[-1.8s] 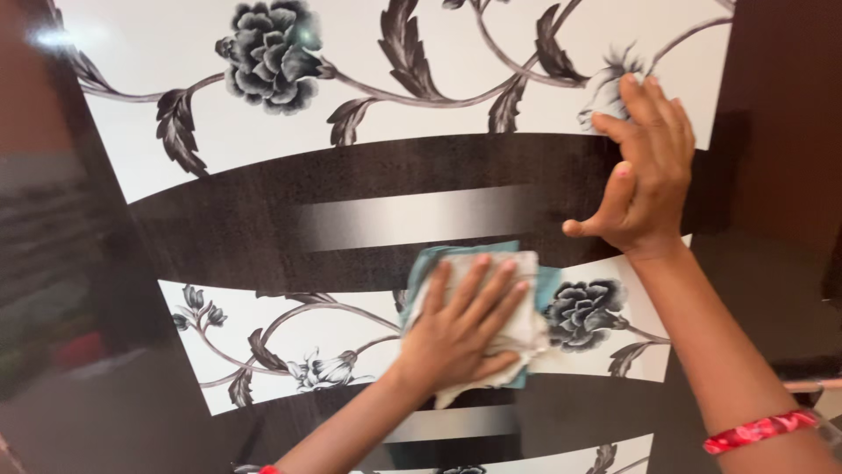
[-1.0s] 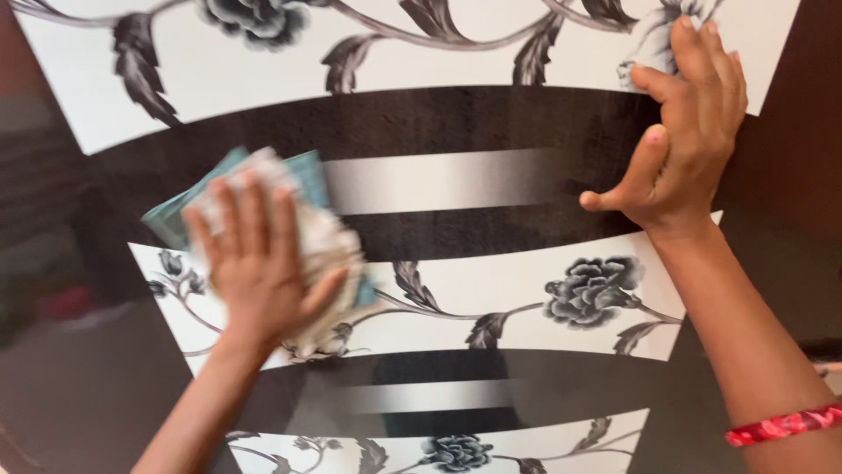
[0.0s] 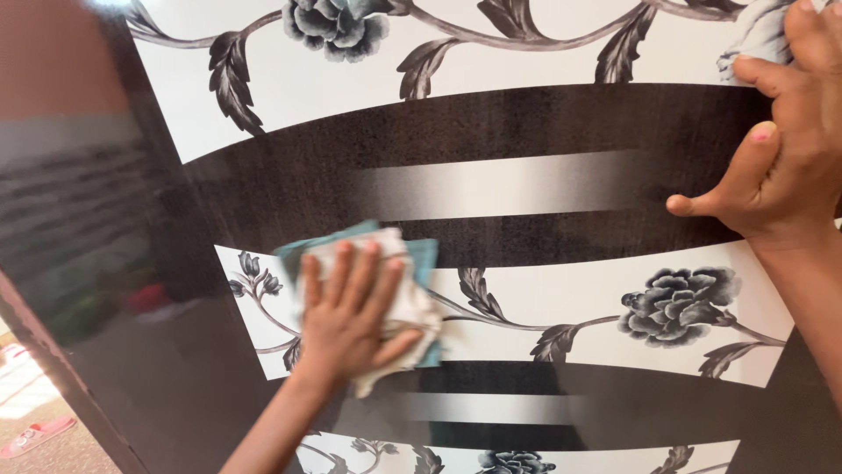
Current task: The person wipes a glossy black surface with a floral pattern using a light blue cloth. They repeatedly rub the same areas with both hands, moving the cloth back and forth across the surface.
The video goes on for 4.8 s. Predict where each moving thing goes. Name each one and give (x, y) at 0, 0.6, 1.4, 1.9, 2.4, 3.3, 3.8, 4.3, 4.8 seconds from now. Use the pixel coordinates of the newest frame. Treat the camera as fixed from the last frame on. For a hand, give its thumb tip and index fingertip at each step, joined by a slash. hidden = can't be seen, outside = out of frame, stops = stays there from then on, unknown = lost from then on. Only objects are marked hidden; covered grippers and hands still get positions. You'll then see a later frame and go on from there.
light blue and white cloth: (366, 303) (299, 227) (484, 304) (271, 301) (463, 243) (267, 313) (391, 257) (508, 317) (256, 322)
left hand: (419, 331)/(393, 261) (369, 241)/(308, 165) (525, 355)/(537, 278) (329, 328)/(296, 255) (529, 276)/(512, 189) (323, 325)/(282, 262) (442, 259)/(395, 202) (559, 358)/(563, 282) (316, 333)/(267, 272)
right hand: (759, 114)/(746, 70) (748, 116)/(730, 71) (755, 124)/(738, 72) (751, 119)/(727, 72) (752, 119)/(738, 69) (753, 123)/(732, 85) (743, 121)/(732, 80) (759, 124)/(739, 79) (750, 126)/(731, 87)

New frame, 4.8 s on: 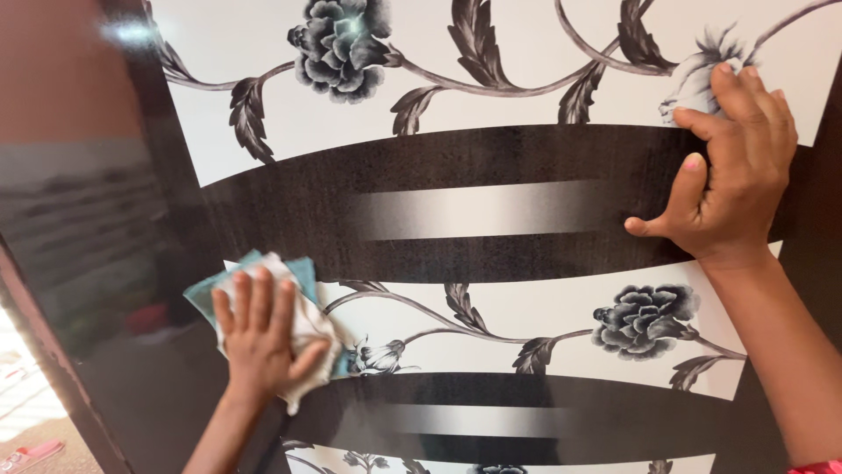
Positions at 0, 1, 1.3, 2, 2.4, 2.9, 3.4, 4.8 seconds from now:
light blue and white cloth: (272, 325) (472, 328) (291, 285) (555, 239) (402, 285) (299, 95) (427, 226) (648, 118)
left hand: (325, 338)/(284, 280) (511, 368)/(518, 298) (346, 298)/(308, 233) (608, 281)/(617, 195) (447, 322)/(445, 247) (355, 99)/(281, 21) (474, 271)/(480, 189) (694, 151)/(694, 36)
right hand: (697, 156)/(682, 124) (708, 153)/(696, 122) (703, 156)/(694, 124) (701, 155)/(682, 123) (715, 152)/(696, 122) (704, 155)/(688, 128) (716, 147)/(700, 122) (671, 186)/(709, 92)

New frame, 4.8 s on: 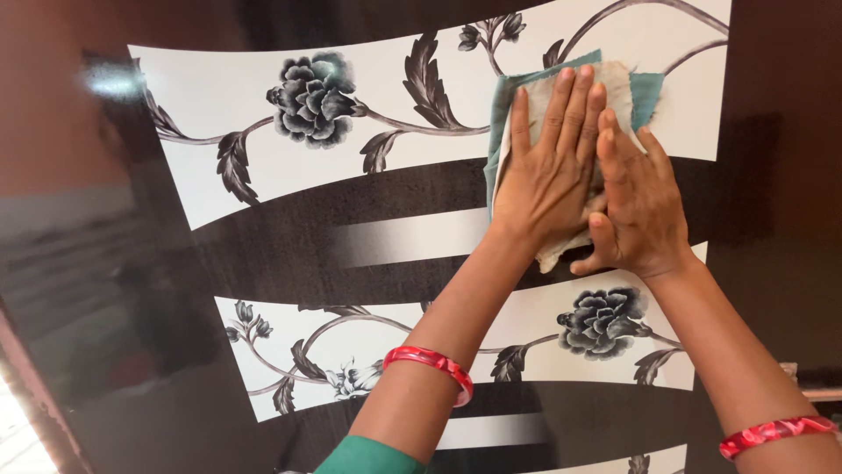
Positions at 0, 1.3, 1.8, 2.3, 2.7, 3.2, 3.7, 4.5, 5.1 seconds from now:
light blue and white cloth: (568, 151) (488, 151) (686, 86) (491, 124) (510, 105) (742, 75) (472, 160) (721, 103) (424, 124)
left hand: (608, 176)/(593, 85) (410, 150)/(383, 107) (416, 151)/(380, 108) (402, 151)/(374, 108) (410, 152)/(365, 110) (428, 152)/(367, 110) (426, 149)/(377, 112) (430, 150)/(375, 110) (478, 189)/(421, 119)
right hand: (590, 208)/(607, 130) (456, 163)/(431, 101) (638, 84)/(678, 8) (468, 123)/(469, 72) (478, 116)/(477, 56) (704, 74)/outside (437, 164)/(429, 110) (660, 109)/(759, 16) (414, 136)/(413, 71)

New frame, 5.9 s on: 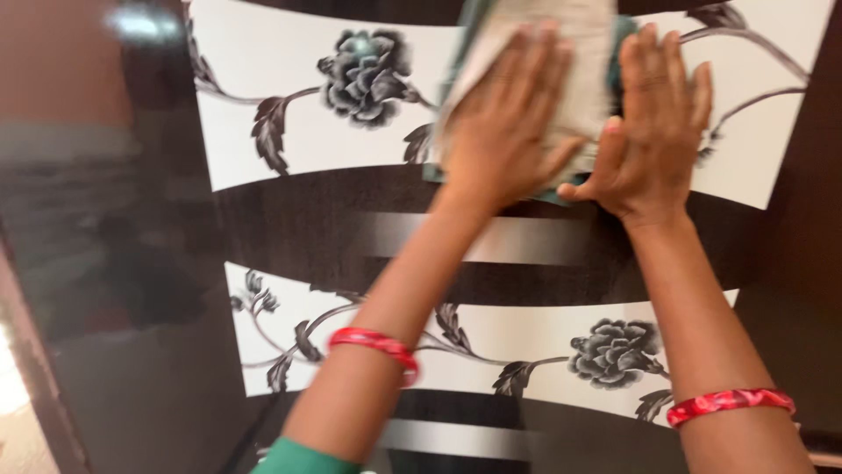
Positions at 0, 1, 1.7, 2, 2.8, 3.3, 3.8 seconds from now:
light blue and white cloth: (529, 95) (534, 154) (219, 73) (317, 117) (340, 200) (434, 229) (509, 293)
left hand: (584, 139)/(560, 47) (591, 195)/(592, 112) (287, 75)/(218, 17) (380, 116)/(321, 56) (396, 225)/(359, 155) (487, 259)/(466, 189) (540, 345)/(554, 275)
right hand: (604, 117)/(635, 39) (632, 112)/(654, 38) (630, 120)/(637, 68) (636, 122)/(653, 50) (640, 112)/(634, 64) (638, 116)/(636, 61) (645, 116)/(636, 66)

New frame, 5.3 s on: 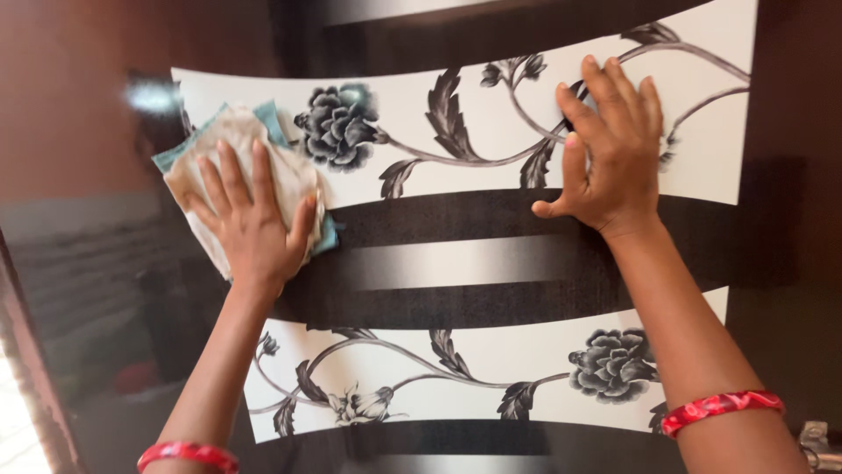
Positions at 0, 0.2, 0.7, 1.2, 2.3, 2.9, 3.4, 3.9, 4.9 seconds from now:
light blue and white cloth: (247, 187) (290, 128) (437, 233) (219, 157) (272, 190) (512, 253) (229, 187) (471, 206) (263, 112)
left hand: (312, 199)/(258, 144) (355, 139)/(305, 82) (473, 291)/(485, 219) (283, 164)/(227, 111) (330, 210)/(294, 149) (549, 317)/(569, 246) (289, 199)/(241, 143) (521, 249)/(521, 178) (326, 122)/(277, 64)
right hand: (572, 135)/(563, 93) (570, 137)/(561, 95) (578, 133)/(566, 96) (573, 139)/(564, 99) (567, 152)/(566, 101) (575, 179)/(584, 98) (572, 178)/(577, 113) (572, 161)/(575, 126) (578, 167)/(577, 139)

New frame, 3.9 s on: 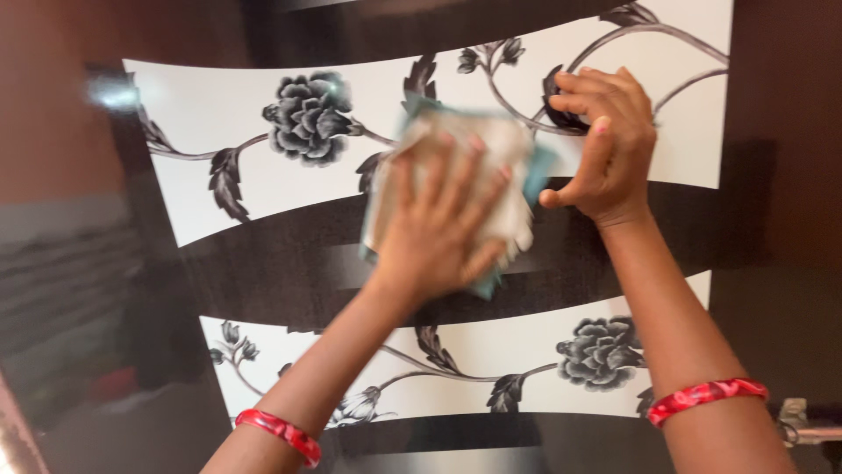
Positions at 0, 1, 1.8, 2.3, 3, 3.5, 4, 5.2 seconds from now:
light blue and white cloth: (454, 198) (227, 102) (527, 160) (275, 220) (481, 239) (285, 227) (525, 121) (556, 141)
left hand: (506, 242)/(504, 167) (298, 111)/(241, 49) (587, 216)/(594, 133) (331, 241)/(298, 176) (526, 295)/(532, 221) (347, 248)/(308, 185) (585, 175)/(519, 64) (391, 145)/(358, 101)
right hand: (557, 150)/(559, 112) (563, 156)/(561, 125) (606, 126)/(592, 88) (561, 179)/(579, 125) (558, 169)/(575, 129) (554, 179)/(576, 128) (577, 154)/(569, 80) (527, 133)/(557, 83)

